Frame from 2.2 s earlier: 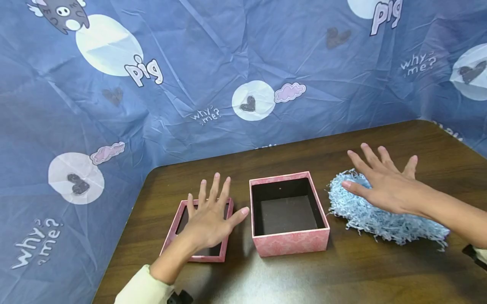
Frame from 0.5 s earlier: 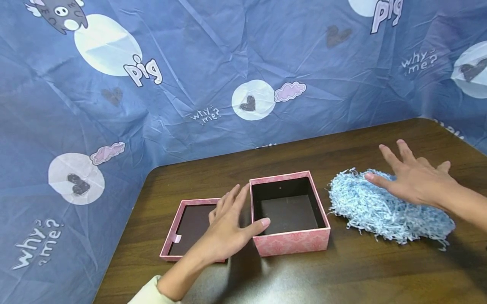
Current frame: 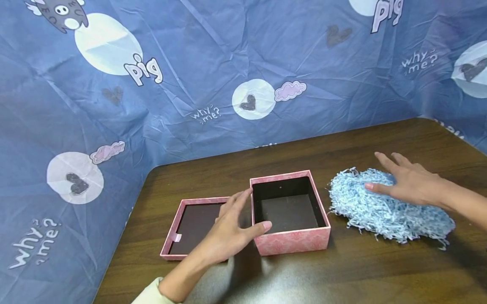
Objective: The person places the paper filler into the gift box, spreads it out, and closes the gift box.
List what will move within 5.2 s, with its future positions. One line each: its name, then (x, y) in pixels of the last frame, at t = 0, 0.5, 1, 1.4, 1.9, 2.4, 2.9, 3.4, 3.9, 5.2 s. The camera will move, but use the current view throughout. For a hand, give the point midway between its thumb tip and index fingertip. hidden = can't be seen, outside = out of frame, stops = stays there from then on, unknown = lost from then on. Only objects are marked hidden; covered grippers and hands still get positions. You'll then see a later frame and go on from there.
light blue shredded paper filler: (388, 210) (388, 210) (386, 211) (387, 211) (393, 193) (392, 179) (374, 171) (351, 172) (331, 173) (297, 193)
left hand: (258, 201) (261, 210) stops
right hand: (363, 166) (357, 186) (358, 195) (362, 193) (373, 175) (371, 161) (352, 155) (332, 159) (314, 161) (269, 206)

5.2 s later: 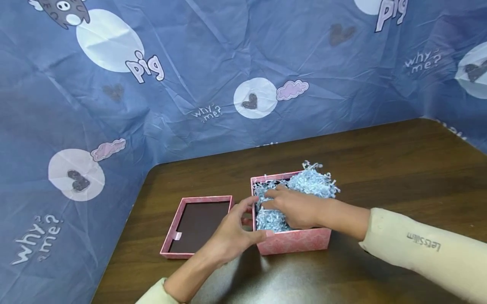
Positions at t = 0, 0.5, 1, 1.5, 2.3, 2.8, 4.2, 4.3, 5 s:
light blue shredded paper filler: (298, 193) (297, 193) (281, 205) (285, 205) (285, 201) (283, 209) stops
left hand: (261, 211) (262, 212) (262, 211) (262, 211) (261, 211) (261, 210) (191, 195) (187, 195) (180, 213)
right hand: (270, 206) (267, 209) (264, 195) (275, 190) (258, 208) (263, 199) (207, 225) (206, 226) (215, 234)

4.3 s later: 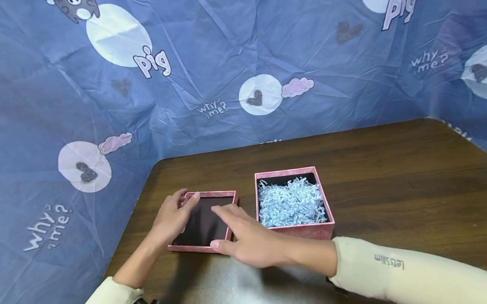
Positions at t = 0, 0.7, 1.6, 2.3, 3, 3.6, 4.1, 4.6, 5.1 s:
pink gift box lid with ribbon: (205, 222) (203, 222) (199, 219) (196, 206) (197, 185) (225, 173) (275, 172) (290, 167) (294, 163)
left hand: (192, 190) (184, 207) (181, 204) (176, 192) (172, 178) (196, 169) (242, 172) (250, 166) (246, 164)
right hand: (211, 220) (219, 228) (214, 230) (213, 221) (219, 200) (251, 183) (299, 178) (323, 171) (335, 162)

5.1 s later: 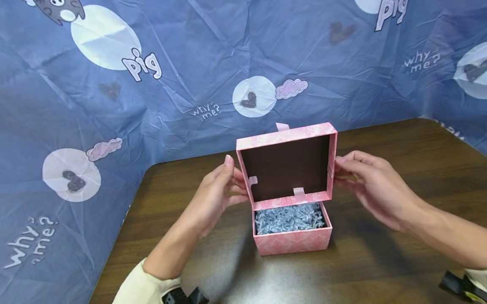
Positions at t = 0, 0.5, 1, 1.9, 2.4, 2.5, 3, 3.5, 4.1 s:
pink gift box lid with ribbon: (287, 166) (285, 165) (288, 164) (292, 179) (292, 182) (292, 183) (291, 187) (290, 191) (289, 197)
left hand: (238, 168) (237, 170) (237, 174) (244, 189) (244, 196) (243, 198) (245, 203) (244, 207) (245, 214)
right hand: (328, 165) (326, 165) (325, 167) (324, 174) (324, 179) (323, 179) (321, 187) (322, 193) (319, 203)

